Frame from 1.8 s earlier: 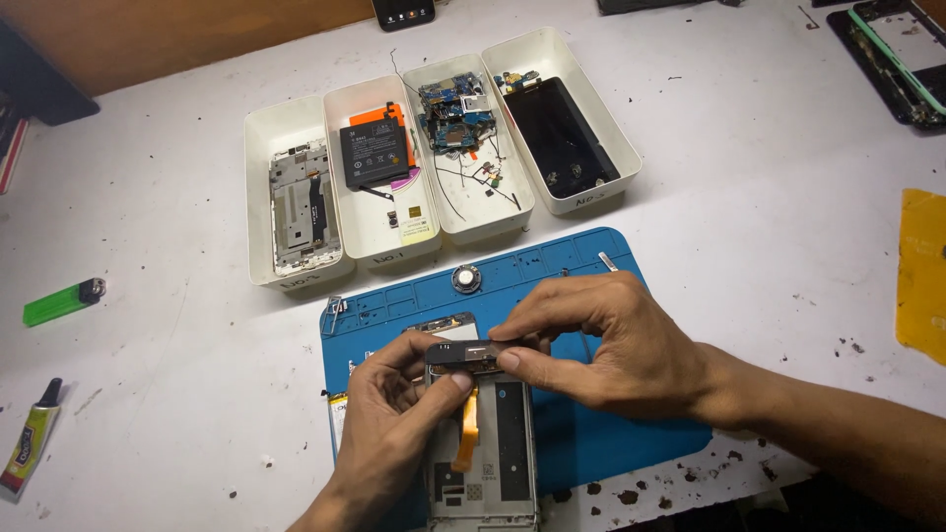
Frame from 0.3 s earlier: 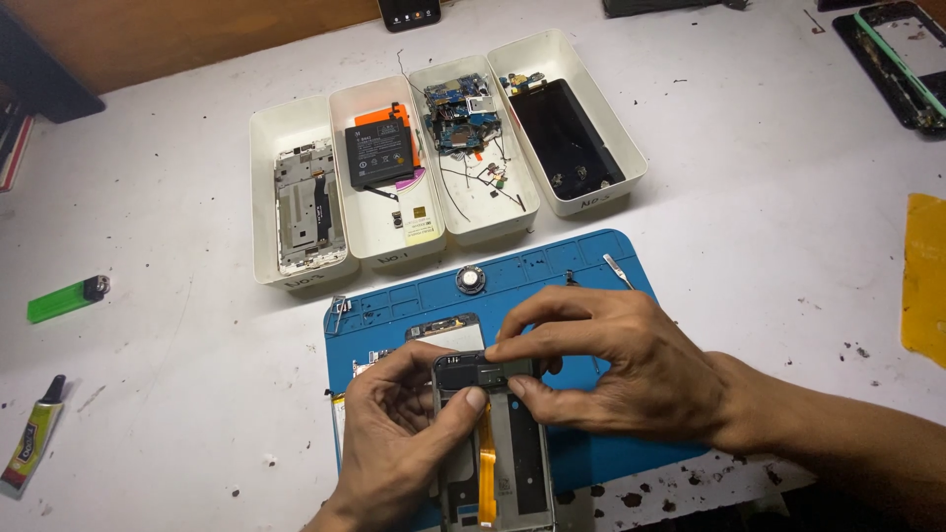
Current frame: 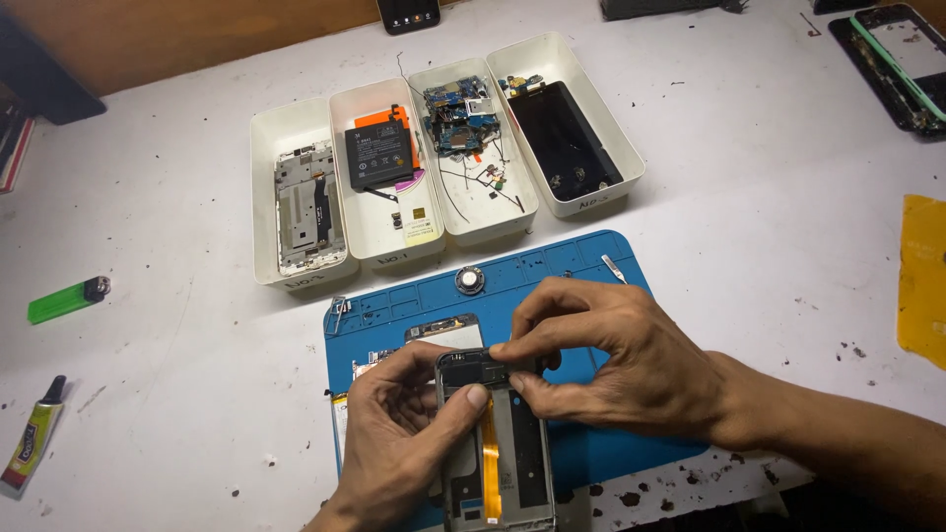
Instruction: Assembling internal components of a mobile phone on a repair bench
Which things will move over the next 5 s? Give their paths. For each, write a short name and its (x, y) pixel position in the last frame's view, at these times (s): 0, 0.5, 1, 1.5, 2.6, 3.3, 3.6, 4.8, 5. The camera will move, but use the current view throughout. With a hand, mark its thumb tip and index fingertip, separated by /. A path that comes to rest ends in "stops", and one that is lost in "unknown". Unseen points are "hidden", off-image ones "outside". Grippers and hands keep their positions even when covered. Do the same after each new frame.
phone mid-frame with orange flex cable: (497, 448) (493, 450) (482, 441) (492, 439) (490, 445) (492, 444) (497, 447) (464, 445) (468, 444)
left hand: (482, 389)/(476, 373) (473, 380)/(482, 370) (459, 371)/(468, 358) (467, 388)/(471, 374) (462, 351)/(481, 353) (465, 358)/(481, 360) (469, 364)/(482, 356) (464, 354)/(483, 369) (463, 357)/(475, 378)
right hand: (512, 382)/(491, 353) (505, 388)/(479, 356) (511, 366)/(477, 308) (508, 368)/(504, 365) (499, 353)/(475, 351) (497, 350)/(477, 355) (500, 344)/(512, 393) (524, 335)/(493, 398) (526, 335)/(495, 398)

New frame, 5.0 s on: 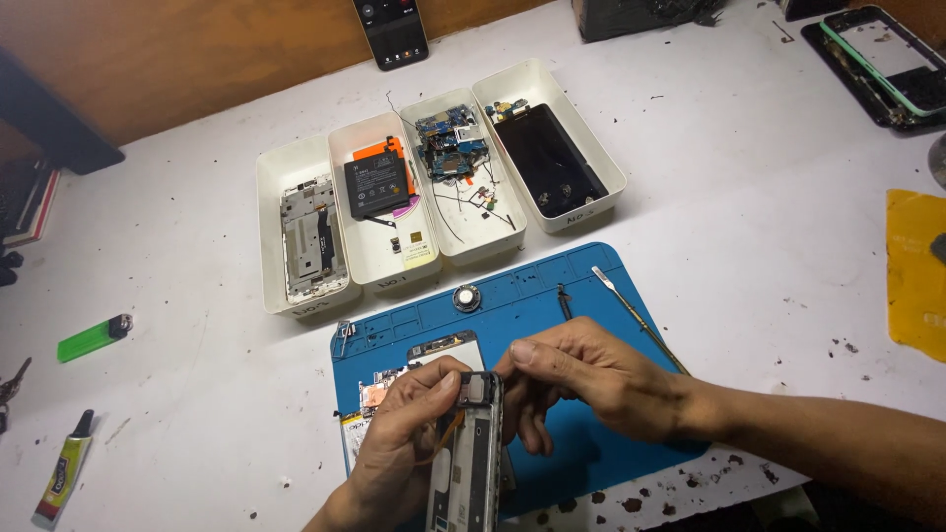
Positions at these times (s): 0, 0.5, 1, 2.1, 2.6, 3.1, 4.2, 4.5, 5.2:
phone mid-frame with orange flex cable: (469, 458) (489, 444) (495, 427) (529, 439) (604, 457) (592, 466) (590, 437) (592, 444) (580, 444)
black loudspeaker module: (473, 389) (493, 425) (497, 406) (491, 354) (512, 388) (518, 393) (504, 373) (503, 377) hidden
left hand: (460, 374)/(473, 394) (479, 430)/(494, 405) (482, 415)/(490, 385) (477, 361)/(495, 348) (510, 387)/(529, 395) (511, 390)/(531, 400) (498, 390)/(509, 393) (499, 393)/(515, 392) (509, 410)/(518, 406)
right hand: (512, 351)/(489, 413) (507, 443)/(502, 413) (519, 410)/(506, 400) (514, 339)/(534, 371) (504, 343)/(571, 370) (499, 349)/(568, 377) (520, 396)/(520, 395) (518, 380)/(549, 398) (513, 396)/(531, 400)

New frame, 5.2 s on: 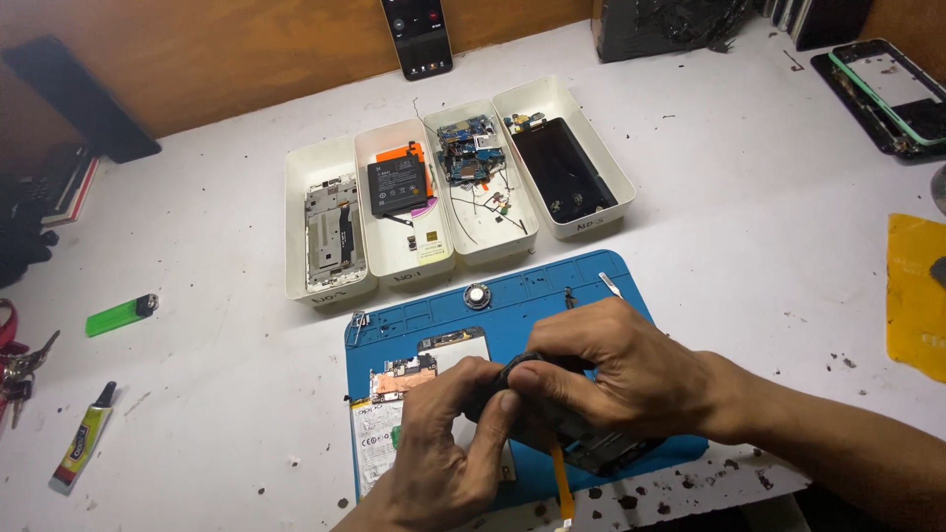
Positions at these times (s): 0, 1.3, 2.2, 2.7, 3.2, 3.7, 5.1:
phone mid-frame with orange flex cable: (579, 432) (502, 455) (526, 481) (529, 491) (523, 487) (535, 451) (517, 436)
black loudspeaker module: hidden (499, 362) hidden hidden hidden (525, 387) (502, 359)
left hand: (513, 396)/(522, 394) (495, 353)/(485, 394) (518, 432)/(519, 433) (528, 447)/(526, 451) (518, 432)/(512, 445) (494, 388)/(497, 413) (478, 363)/(486, 382)
right hand: (518, 381)/(535, 390) (505, 346)/(547, 398) (523, 438)/(558, 444) (541, 456)/(574, 457) (539, 445)/(568, 447) (555, 390)/(584, 399) (525, 355)/(565, 377)

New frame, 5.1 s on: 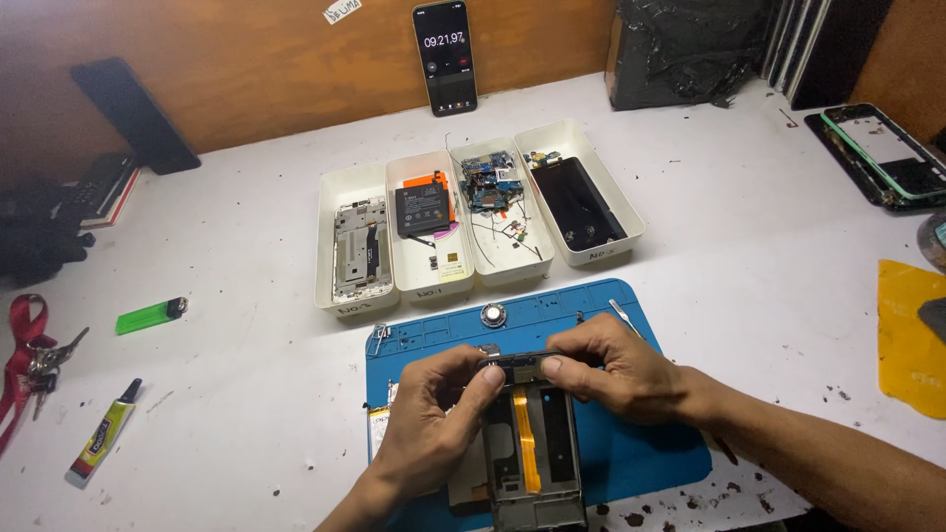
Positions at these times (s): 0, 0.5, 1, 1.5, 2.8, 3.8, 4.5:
phone mid-frame with orange flex cable: (532, 443) (539, 454) (525, 451) (534, 451) (515, 452) (518, 434) (507, 426)
black loudspeaker module: (520, 371) (523, 379) (513, 363) (515, 365) (512, 371) (547, 310) (541, 317)
right hand: (542, 367)/(579, 392) (541, 374)/(579, 398) (536, 353)/(554, 398) (533, 356)/(554, 401) (531, 393)/(508, 357) (556, 341)/(531, 319) (547, 346)/(524, 324)

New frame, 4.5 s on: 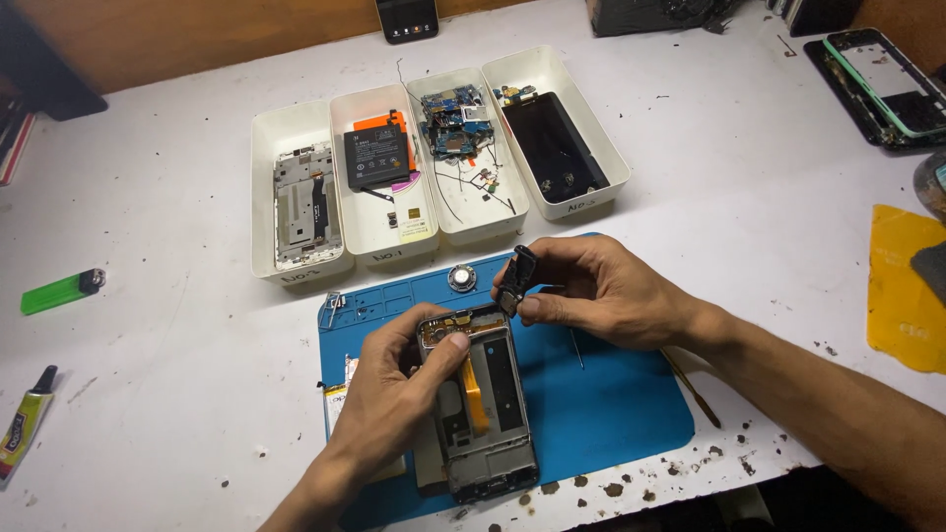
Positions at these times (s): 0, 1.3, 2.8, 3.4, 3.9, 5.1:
phone mid-frame with orange flex cable: (477, 402) (481, 403) (494, 414) stops
black loudspeaker module: (514, 281) (532, 261) (547, 336) stops
small black screwdriver: (573, 341) (573, 341) (532, 282) (525, 328) (530, 327) hidden
left hand: (466, 334)/(471, 344) (468, 345)/(475, 346) (480, 350)/(489, 325) stops
right hand: (521, 313)/(494, 289) (553, 280)/(533, 266) (522, 316)/(510, 307) (504, 351)/(499, 336) (510, 348)/(505, 335) (508, 361)/(504, 354)

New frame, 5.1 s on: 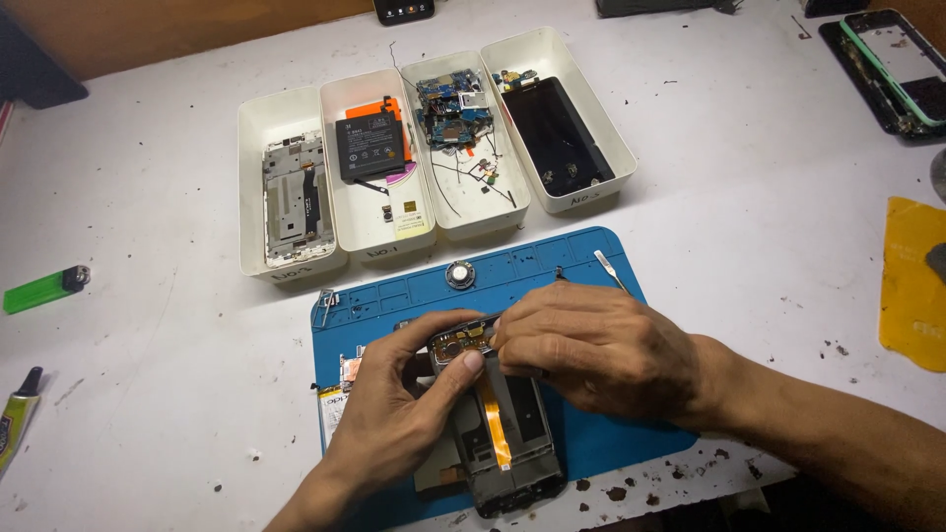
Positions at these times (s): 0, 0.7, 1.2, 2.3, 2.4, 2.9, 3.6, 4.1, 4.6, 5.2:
phone mid-frame with orange flex cable: (500, 415) (498, 411) (498, 413) (504, 411) (506, 408) (504, 412) (517, 423) (498, 424) (469, 404) (478, 409)
black loudspeaker module: (550, 342) (550, 342) (550, 342) (550, 342) (550, 342) (550, 342) hidden hidden (535, 332) (512, 289)
small black screwdriver: hidden (562, 275) (529, 348) (588, 280) (593, 274) (569, 297) (560, 272) (560, 272) (560, 272) hidden
left hand: (479, 356)/(490, 321) (481, 354)/(495, 322) (483, 356)/(496, 319) (489, 358)/(493, 316) (488, 358)/(494, 317) (488, 359)/(500, 318) (494, 369)/(511, 330) (485, 363)/(497, 330) (459, 340)/(474, 310) (468, 347)/(480, 316)
right hand: (509, 367)/(504, 360) (536, 306)/(532, 286) (509, 360)/(506, 344) (522, 361)/(518, 349) (572, 297)/(561, 281) (572, 331)/(571, 307) (521, 356)/(508, 363) (541, 344)/(513, 327) (556, 351)/(541, 318) (534, 333)/(517, 291)

